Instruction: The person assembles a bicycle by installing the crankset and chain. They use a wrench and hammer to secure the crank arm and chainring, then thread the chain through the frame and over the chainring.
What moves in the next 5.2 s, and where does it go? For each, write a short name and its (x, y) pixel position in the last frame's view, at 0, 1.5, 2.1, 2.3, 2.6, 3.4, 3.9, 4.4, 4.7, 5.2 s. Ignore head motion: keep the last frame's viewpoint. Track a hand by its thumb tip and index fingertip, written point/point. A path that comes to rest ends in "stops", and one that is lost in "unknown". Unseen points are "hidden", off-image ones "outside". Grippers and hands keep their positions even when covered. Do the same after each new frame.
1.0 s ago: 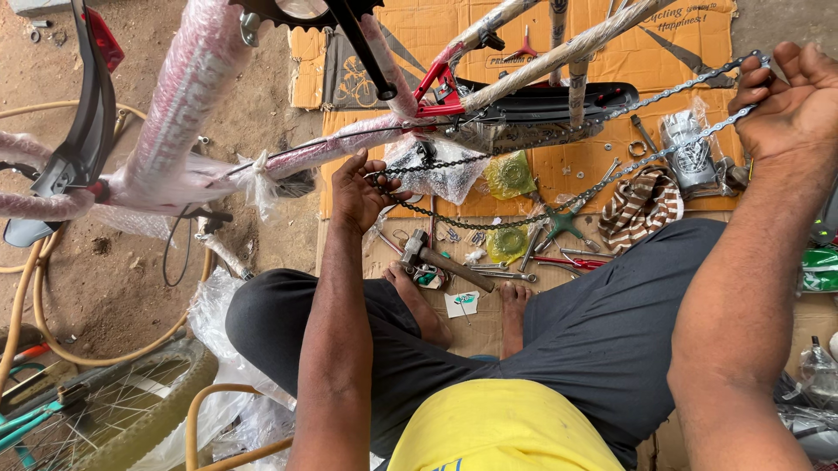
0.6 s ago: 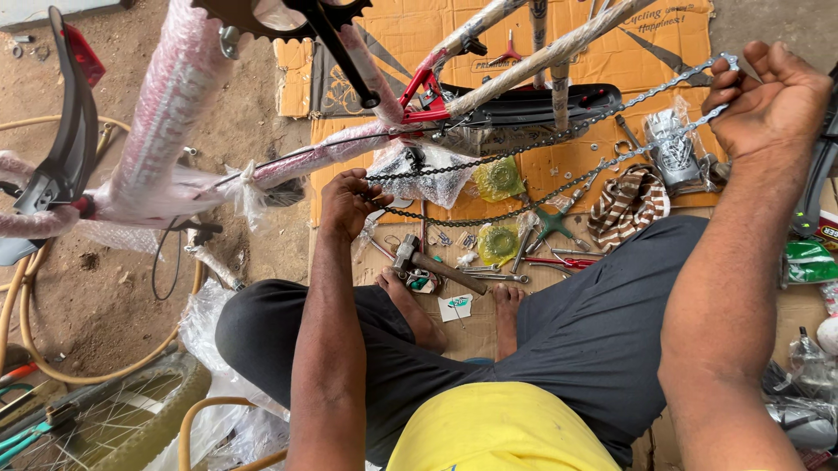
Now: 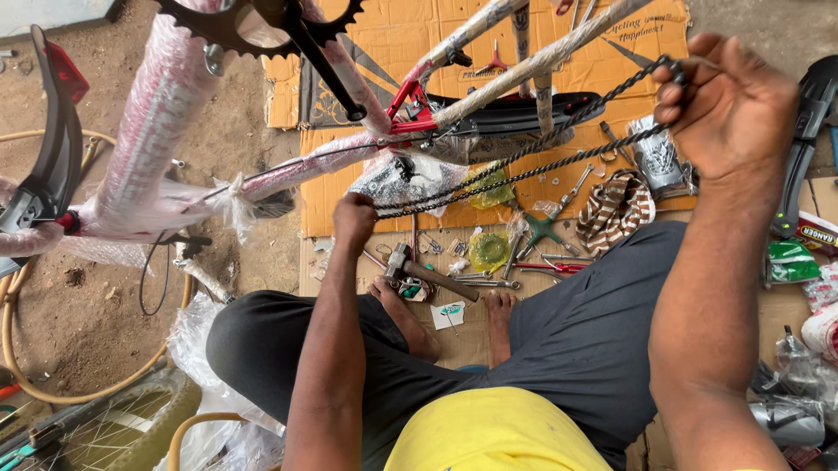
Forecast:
bicycle chain: (524, 167) (455, 166) (451, 152) (459, 158) (460, 179) (483, 163) (558, 150) (434, 173) (505, 154) (409, 156)
left hand: (370, 213)/(373, 203) (428, 166)/(451, 149) (453, 156)/(450, 145) (443, 142)/(445, 129) (432, 127)/(434, 113) (440, 129)/(425, 130) (508, 64)/(518, 52) (408, 39)/(398, 24) (431, 108)/(419, 104) (252, 143)/(253, 137)
right hand: (741, 52)/(703, 64) (469, 192)/(463, 174) (467, 172)/(465, 148) (454, 187)/(452, 168) (454, 179)/(453, 162) (501, 162)/(499, 153) (552, 173)/(557, 172) (519, 216)/(516, 202) (545, 189)/(544, 174) (578, 168)/(581, 161)

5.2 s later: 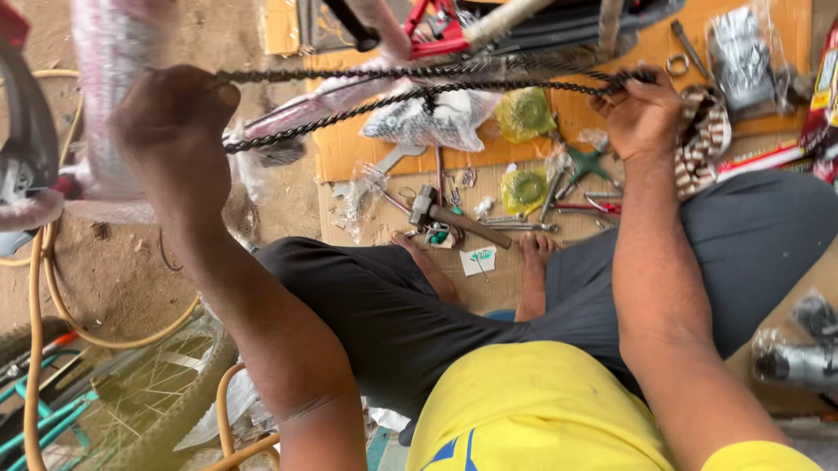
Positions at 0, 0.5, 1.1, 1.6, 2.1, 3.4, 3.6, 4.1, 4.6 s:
bicycle chain: (419, 81) (383, 97) (554, 106) (604, 90) (557, 59) (473, 39) (468, 34) (511, 27) (538, 50)
metal pliers: (600, 217) (600, 217) (600, 217) (600, 217) (600, 217) outside outside (614, 24) (601, 44)
left hand: (223, 86)/(221, 79) (148, 72)/(144, 67) (564, 99)/(557, 83) (606, 93)/(603, 83) (556, 71)/(563, 49) (487, 26)/(465, 13) (475, 14)/(454, 4) (487, 20)/(486, 16) (534, 62)/(540, 48)
right hand: (630, 75)/(635, 65) (602, 80)/(607, 81) (631, 93)/(632, 75) (661, 174)/(657, 173) (603, 202)/(624, 210) outside outside (562, 50)/(570, 20) (549, 57)/(564, 34)

